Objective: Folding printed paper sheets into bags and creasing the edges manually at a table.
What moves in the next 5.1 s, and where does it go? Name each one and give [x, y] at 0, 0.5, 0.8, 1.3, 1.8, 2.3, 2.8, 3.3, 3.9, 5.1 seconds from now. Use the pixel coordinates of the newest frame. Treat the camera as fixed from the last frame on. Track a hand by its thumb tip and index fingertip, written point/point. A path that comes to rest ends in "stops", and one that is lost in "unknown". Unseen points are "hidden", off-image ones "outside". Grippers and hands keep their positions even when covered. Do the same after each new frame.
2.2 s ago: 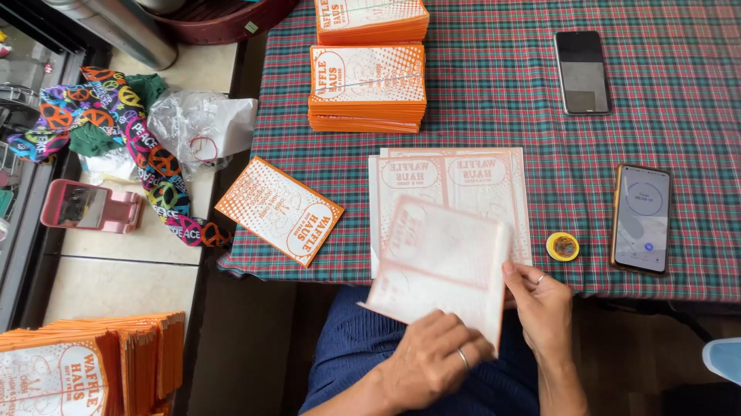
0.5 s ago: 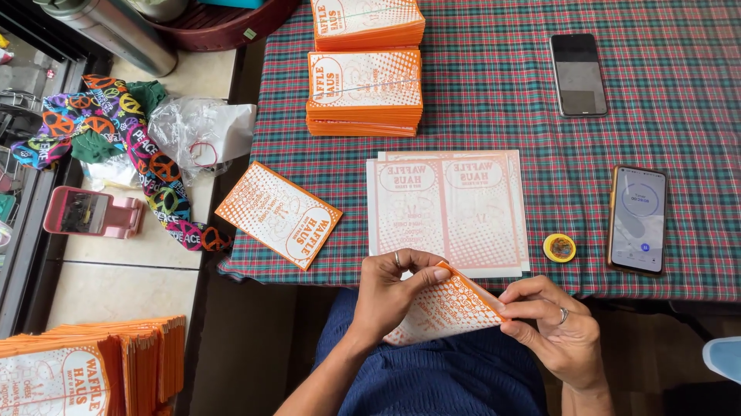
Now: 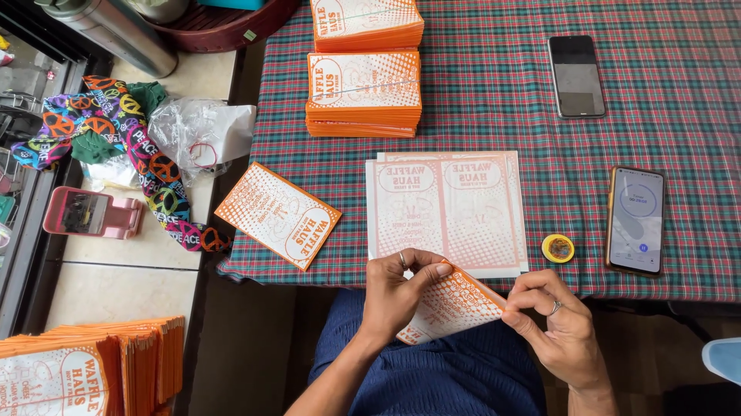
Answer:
folded orange and white Waffle Haus paper bag: [449, 306] [448, 301] [449, 309] [448, 304] [448, 303] [455, 288] [454, 289] [463, 199] [442, 225] [444, 226]
small round yellow cap: [558, 248] [558, 248] [558, 248] [558, 248] [558, 248] [558, 248] [558, 248] [558, 248] [558, 248] [496, 271]
left hand: [447, 266]/[445, 267] [449, 269]/[447, 265] [447, 271]/[448, 270] [449, 273]/[447, 271] [449, 271]/[446, 269] [459, 262]/[453, 255] [456, 263]/[452, 256] [429, 266]/[441, 258] [418, 285]/[420, 277] [421, 275]/[428, 268]
right hand: [506, 311]/[508, 313] [501, 317]/[502, 316] [507, 312]/[506, 314] [505, 312]/[504, 315] [497, 308]/[505, 291] [500, 293]/[512, 277] [500, 292]/[513, 280] [506, 257]/[494, 263] [469, 279]/[465, 274] [483, 273]/[491, 262]

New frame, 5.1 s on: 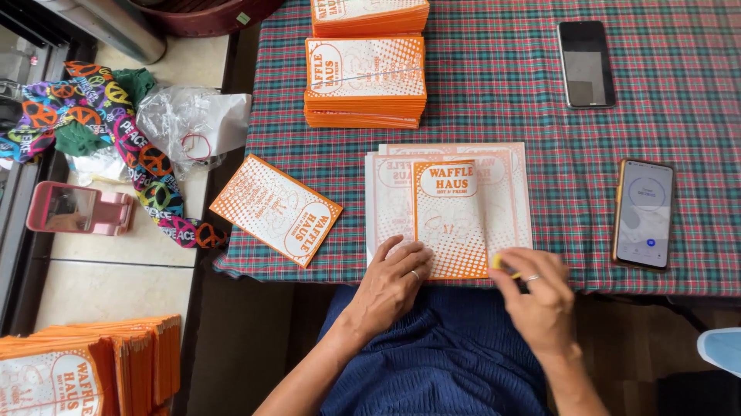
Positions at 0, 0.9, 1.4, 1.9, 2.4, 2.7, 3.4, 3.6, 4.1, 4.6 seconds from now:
folded orange and white Waffle Haus paper bag: [450, 220] [450, 217] [453, 217] [454, 220] [464, 235] [435, 246] [273, 206] stops
small round yellow cap: [505, 267] [472, 143] [496, 254] [538, 253] [512, 152] [576, 175] stops
flat white sheets with faint Waffle Haus print: [402, 210] [402, 210] [402, 210] [402, 210] [402, 210] [402, 210] [402, 210] [402, 210] [452, 212] [454, 209]
left hand: [427, 270]/[434, 263] [427, 266]/[440, 257] [432, 267]/[436, 253] [431, 269]/[437, 254] [433, 299]/[443, 270] [391, 271]/[405, 262] [211, 201]/[175, 191] [294, 212]/[282, 192] [415, 241]/[397, 207] [481, 285]/[474, 248]
right hand: [490, 268]/[499, 256] [453, 150]/[468, 128] [484, 258]/[490, 246] [523, 256]/[536, 241] [491, 155]/[506, 140] [564, 177]/[571, 166] [556, 188]/[576, 169] [543, 210]/[540, 198] [507, 236]/[538, 210] [524, 224]/[535, 222]

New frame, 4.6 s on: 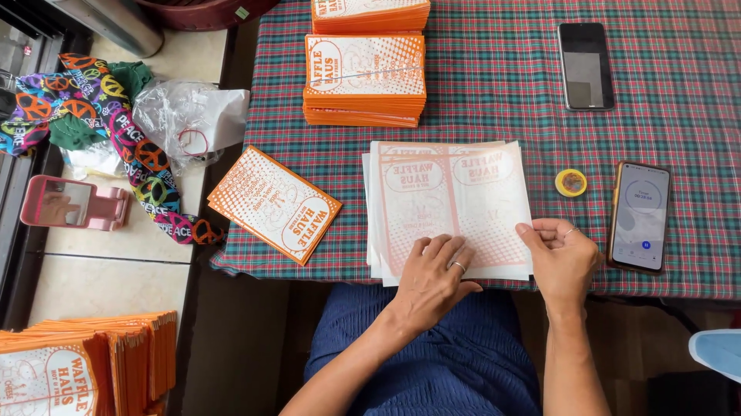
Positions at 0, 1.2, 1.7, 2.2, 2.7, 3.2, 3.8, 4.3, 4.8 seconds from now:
flat white sheets with faint Waffle Haus print: [453, 214] [453, 209] [449, 204] [455, 213] [471, 242] [465, 262] [490, 248] [496, 247] [490, 242]
left hand: [478, 288]/[472, 251] [466, 248]/[458, 251] [473, 253]/[467, 249] [469, 261]/[471, 254] [396, 224]/[356, 182] [421, 249]/[412, 240] [428, 243]/[423, 237] [426, 235]/[421, 233] [419, 234]/[413, 242]
right hand: [521, 227]/[533, 225] [508, 251]/[525, 233] [516, 240]/[524, 236] [559, 203]/[515, 214] [528, 260]/[535, 235] [497, 262]/[512, 247] [508, 251]/[519, 238] [501, 245]/[516, 231] [505, 242]/[520, 229]

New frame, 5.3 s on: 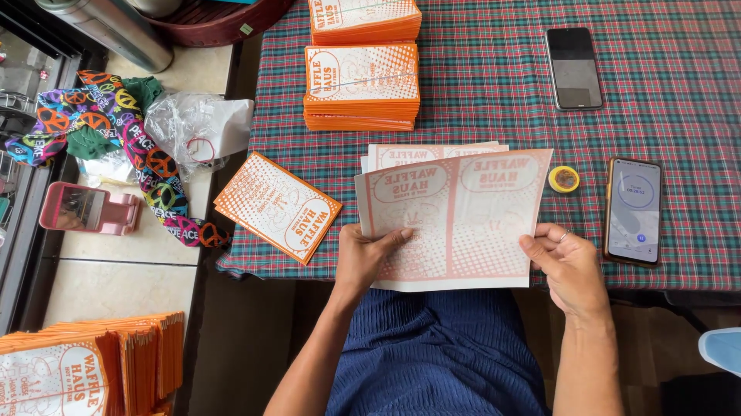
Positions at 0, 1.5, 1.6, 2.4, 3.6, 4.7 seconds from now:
left hand: [421, 231]/[407, 242] [416, 273]/[425, 266] [417, 275]/[426, 267] [380, 281]/[383, 277] [383, 270]/[374, 278] [383, 270]/[375, 279]
right hand: [523, 237]/[520, 234] [478, 270]/[481, 272] [452, 281]/[460, 271] [455, 275]/[456, 280] [454, 269]/[454, 271] [458, 269]/[458, 268]

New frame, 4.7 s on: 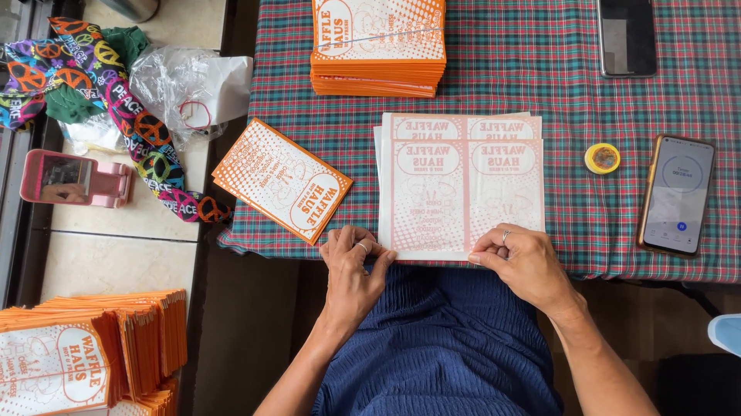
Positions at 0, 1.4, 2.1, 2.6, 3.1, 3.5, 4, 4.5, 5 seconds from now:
left hand: [394, 255]/[384, 264] [393, 270]/[410, 262] [405, 281]/[430, 258] [419, 284]/[459, 259] [422, 278]/[473, 262] [421, 282]/[464, 259] [424, 282]/[473, 262] [424, 287]/[459, 258] [474, 265]/[464, 249]
right hand: [475, 256]/[475, 255] [475, 256]/[476, 255] [472, 256]/[475, 253] [474, 262]/[480, 256] [491, 260]/[494, 257] [489, 260]/[492, 257] [502, 259]/[509, 258] [513, 267]/[519, 256] [512, 265]/[518, 263]

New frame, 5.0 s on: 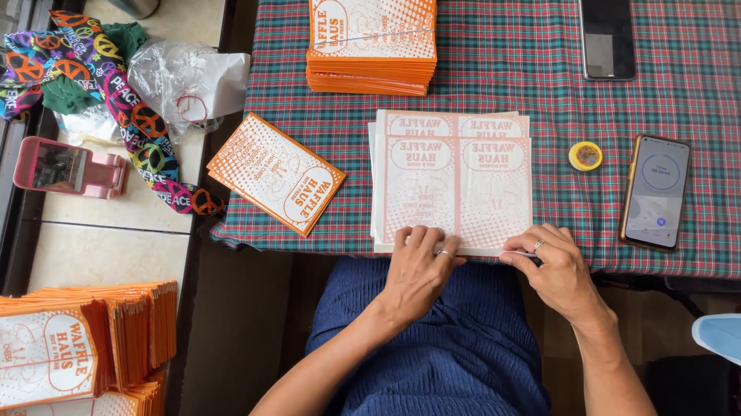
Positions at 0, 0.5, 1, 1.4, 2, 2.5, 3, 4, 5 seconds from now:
small round yellow cap: [585, 156] [585, 156] [585, 156] [585, 156] [585, 156] [585, 156] [585, 156] [585, 156] [571, 167]
left hand: [464, 256]/[455, 240] [471, 251]/[455, 252] [473, 252]/[462, 251] [474, 254]/[462, 249] [475, 248]/[456, 252] [438, 254]/[419, 248] [391, 248]/[378, 252] [414, 278]/[432, 254] [415, 276]/[440, 255]
right hand: [501, 257]/[507, 255] [502, 253]/[505, 252] [500, 255]/[502, 251] [487, 254]/[492, 255] [539, 256]/[533, 232] [466, 275]/[470, 253] [450, 272]/[446, 254] [474, 262]/[457, 255] [574, 179]/[580, 177]

